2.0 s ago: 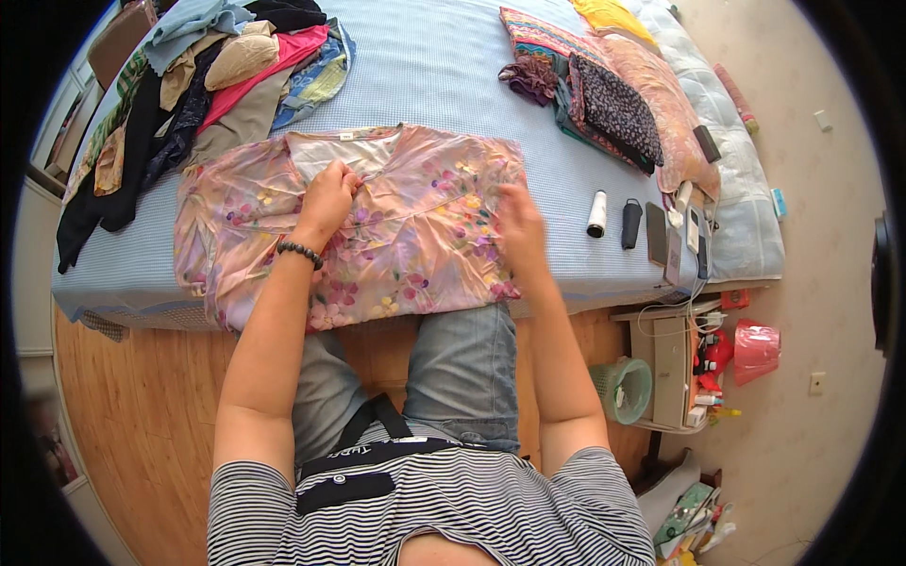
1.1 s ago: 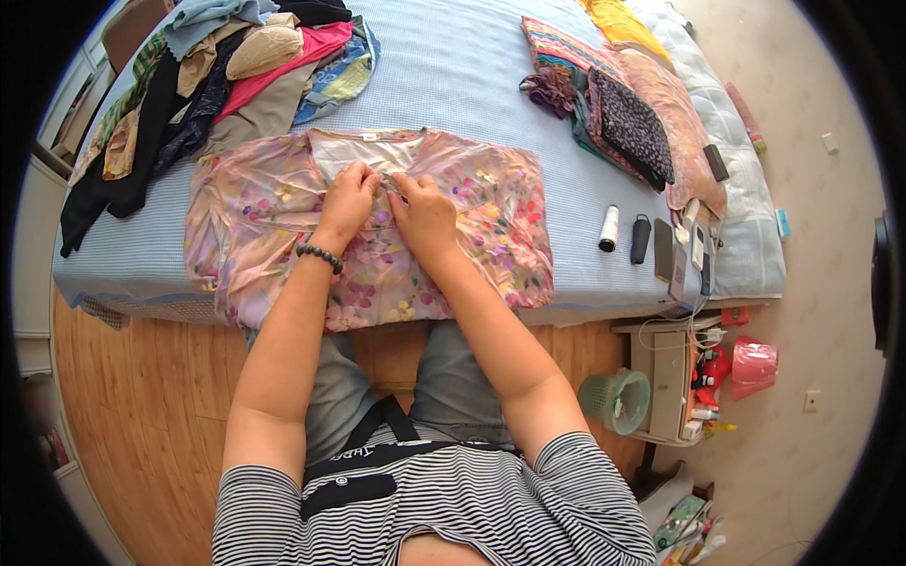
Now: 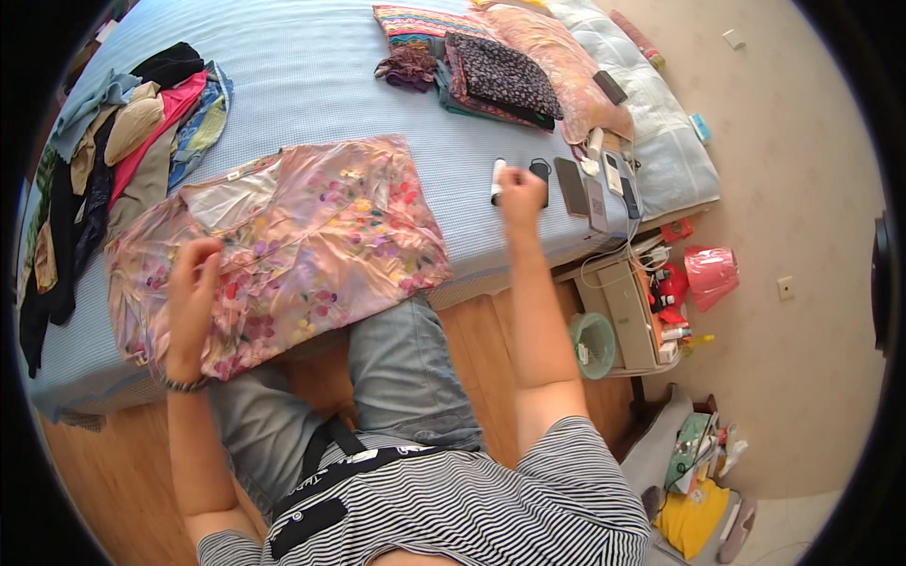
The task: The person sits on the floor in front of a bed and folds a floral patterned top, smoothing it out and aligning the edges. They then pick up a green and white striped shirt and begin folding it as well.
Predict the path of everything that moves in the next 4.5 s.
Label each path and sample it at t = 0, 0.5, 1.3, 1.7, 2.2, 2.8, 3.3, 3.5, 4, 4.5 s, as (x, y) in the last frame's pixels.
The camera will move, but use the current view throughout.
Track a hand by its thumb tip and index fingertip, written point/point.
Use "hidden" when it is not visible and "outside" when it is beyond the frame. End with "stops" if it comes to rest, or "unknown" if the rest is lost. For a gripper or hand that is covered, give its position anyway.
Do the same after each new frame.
pink floral top: (279, 255) (279, 259) (257, 269) (260, 266) (257, 267) (238, 275) (223, 290) (223, 289) (220, 290) (216, 294)
purple-handled thread snips: (515, 180) (492, 188) (453, 204) stops
left hand: (215, 255)/(219, 248) (145, 352)/(147, 347) (144, 384)/(138, 371) (159, 387)/(156, 376) (153, 386)/(150, 380) (139, 361)/(149, 358) (136, 369)/(144, 363) (137, 372)/(149, 367) (138, 374)/(153, 370) (146, 377)/(148, 374)
right hand: (503, 170)/(497, 180) (537, 201)/(545, 201) (437, 237)/(446, 224) (451, 249)/(465, 254) (466, 237)/(476, 241) (383, 256)/(388, 235) (201, 403)/(180, 378) (182, 410)/(161, 383) (190, 417)/(172, 394) (158, 375)/(153, 362)

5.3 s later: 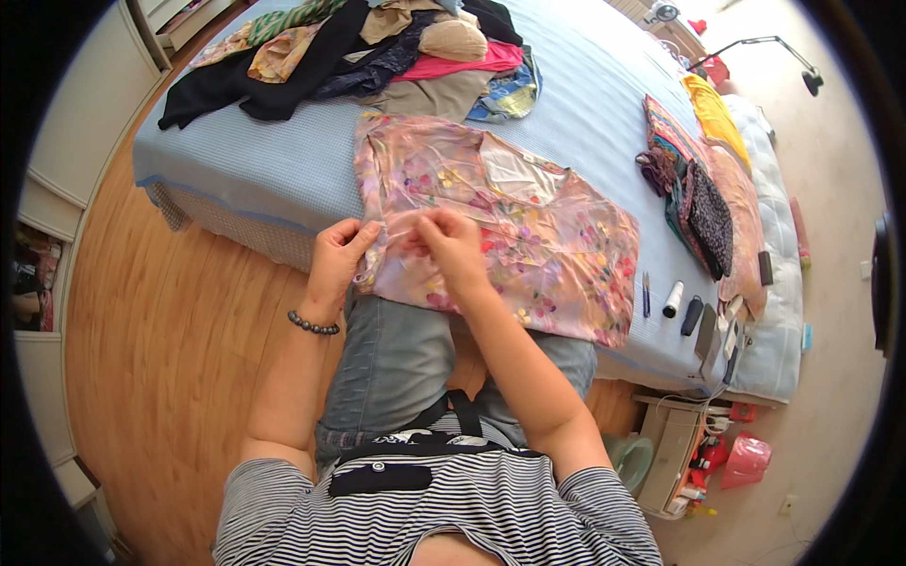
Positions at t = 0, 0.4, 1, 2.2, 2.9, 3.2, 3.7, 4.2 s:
pink floral top: (498, 233) (514, 242) (502, 237) (501, 239) (496, 243) (493, 248) (489, 246) (495, 241)
purple-handled thread snips: (646, 294) (647, 290) (587, 286) (416, 239) (646, 290) (687, 339) (663, 311) (651, 304)
left hand: (379, 223)/(380, 238) (392, 222)/(392, 237) (401, 230)/(403, 241) (397, 227)/(404, 232) (329, 220)/(337, 215) (300, 222)/(307, 219) (316, 243)/(319, 236) (311, 242)/(321, 228)
right hand: (425, 220)/(422, 225) (637, 300)/(643, 294) (591, 273)/(585, 257) (415, 243)/(414, 226) (645, 293)/(642, 284) (683, 335)/(690, 330) (663, 305)/(664, 307) (483, 297)/(505, 258)

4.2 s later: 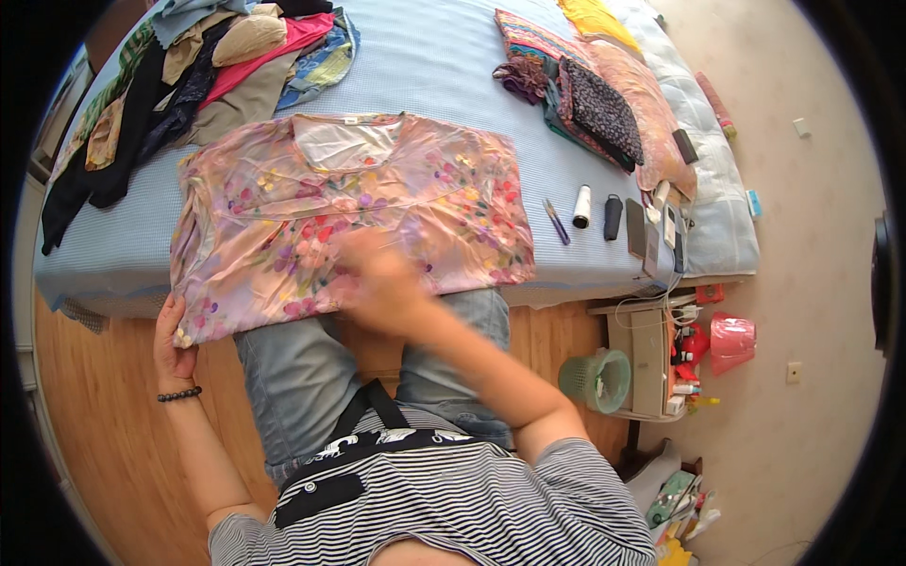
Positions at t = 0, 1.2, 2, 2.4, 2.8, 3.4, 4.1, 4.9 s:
pink floral top: (354, 219) (436, 211) (444, 219) (451, 210) (442, 197) (426, 199) (578, 122) (612, 111)
left hand: (180, 298)/(187, 278) (469, 136)/(457, 115) (371, 273)/(374, 276) (370, 200)/(378, 189) (435, 184)/(432, 152) (359, 177)/(339, 155) (548, 85)/(528, 59) (242, 52)/(227, 28)
right hand: (341, 287)/(345, 240) (522, 257)/(518, 255) (530, 274)/(534, 264) (555, 235)/(549, 223) (446, 184)/(463, 156) (488, 203)/(518, 190) (629, 142)/(636, 132) (425, 181)/(433, 167)

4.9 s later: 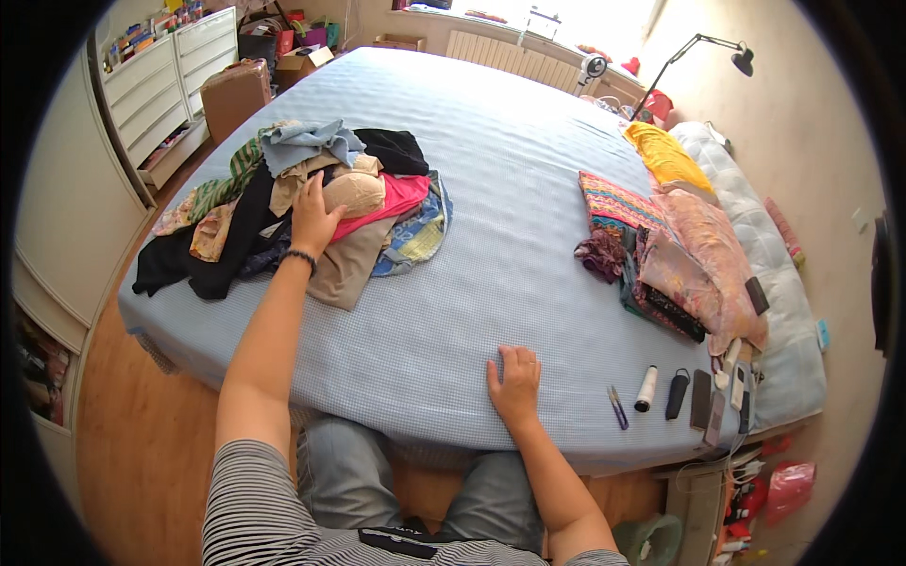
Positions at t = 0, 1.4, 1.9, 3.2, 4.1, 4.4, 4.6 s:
beige fabric cap: (354, 194) (487, 402) (497, 399) (471, 423) (446, 429) (467, 414) (568, 313)
left hand: (343, 205)/(329, 177) (448, 405)/(447, 382) (431, 435)/(451, 416) (451, 403)/(446, 395) (416, 408)/(441, 402) (443, 396)/(460, 393) (408, 349)/(417, 342)
right hand: (497, 363)/(505, 351) (522, 385)/(509, 365) (573, 350)/(554, 331) (485, 424)/(464, 399) (459, 428)/(467, 410) (486, 394)/(478, 380) (588, 301)/(568, 288)

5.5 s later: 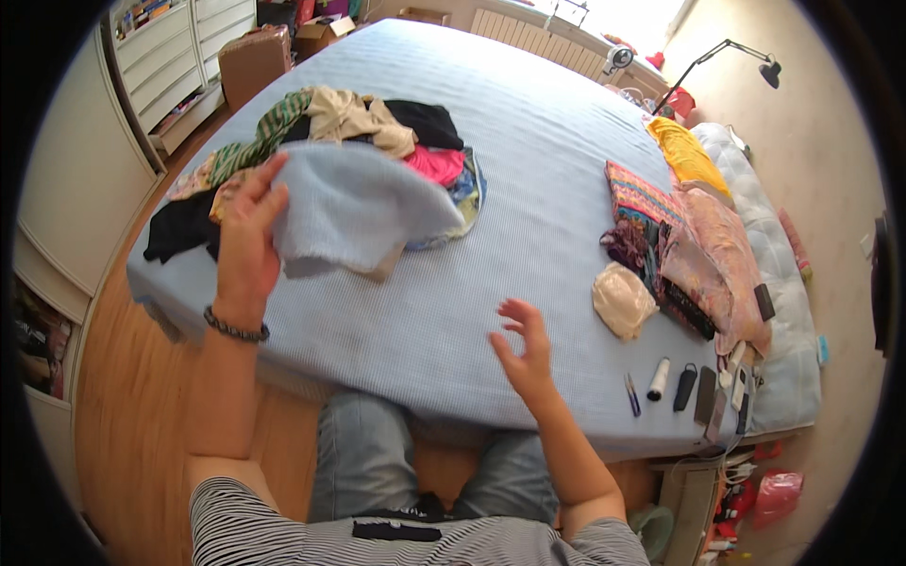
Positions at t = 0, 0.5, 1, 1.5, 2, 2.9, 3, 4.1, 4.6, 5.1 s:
light blue cloth: (357, 207) (375, 331) (368, 325) (382, 368) (387, 326) (324, 309) (324, 311) (348, 325) (261, 286) (261, 286)
green and white striped shirt: (263, 133) (263, 133) (263, 133) (263, 133) (263, 133) (263, 133) (263, 133) (263, 133) (263, 133) (268, 114)
left hand: (290, 191)/(294, 160) (303, 331)/(301, 316) (256, 281)/(274, 267) (314, 429)/(311, 396) (301, 304)/(314, 293) (258, 285)/(246, 269) (259, 287)/(248, 273) (334, 299)/(313, 289) (240, 228)/(231, 213) (232, 96)/(257, 90)
right hand: (494, 336)/(510, 303) (436, 346)/(458, 335) (488, 305)/(496, 270) (460, 429)/(459, 404) (485, 302)/(475, 299) (400, 326)/(414, 295) (402, 325)/(415, 296) (456, 331)/(454, 322) (454, 334)/(451, 326) (454, 344)/(451, 335)

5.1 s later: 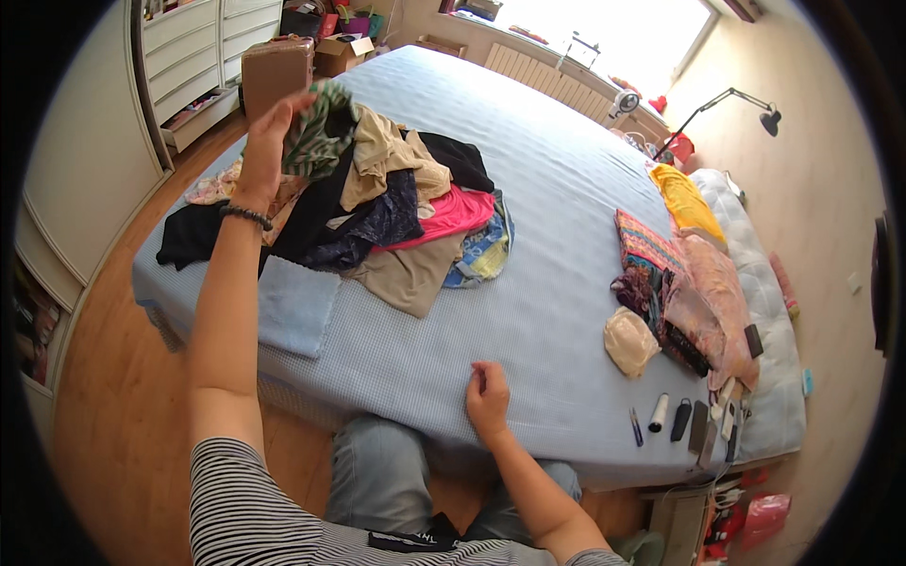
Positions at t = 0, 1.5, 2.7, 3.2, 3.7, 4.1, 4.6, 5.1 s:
purple-handled thread snips: (636, 427) (636, 427) (638, 422) (632, 462) (604, 514) (597, 508) (601, 504) (612, 499)
green and white striped shirt: (319, 130) (497, 476) (494, 472) (500, 478) (503, 486) (495, 483) (493, 482) (488, 476)
left hand: (287, 104)/(310, 102) (539, 501)/(562, 487) (572, 468)/(571, 463) (574, 464)/(571, 467) (575, 474)/(573, 481) (572, 477)/(572, 480) (573, 476)/(574, 482) (578, 489)/(581, 483)
right hand: (478, 375)/(477, 367) (617, 471)/(614, 467) (624, 429)/(630, 423) (626, 451)/(622, 445) (584, 511)/(597, 498) (578, 506)/(594, 496) (584, 491)/(589, 483) (586, 487)/(588, 485)

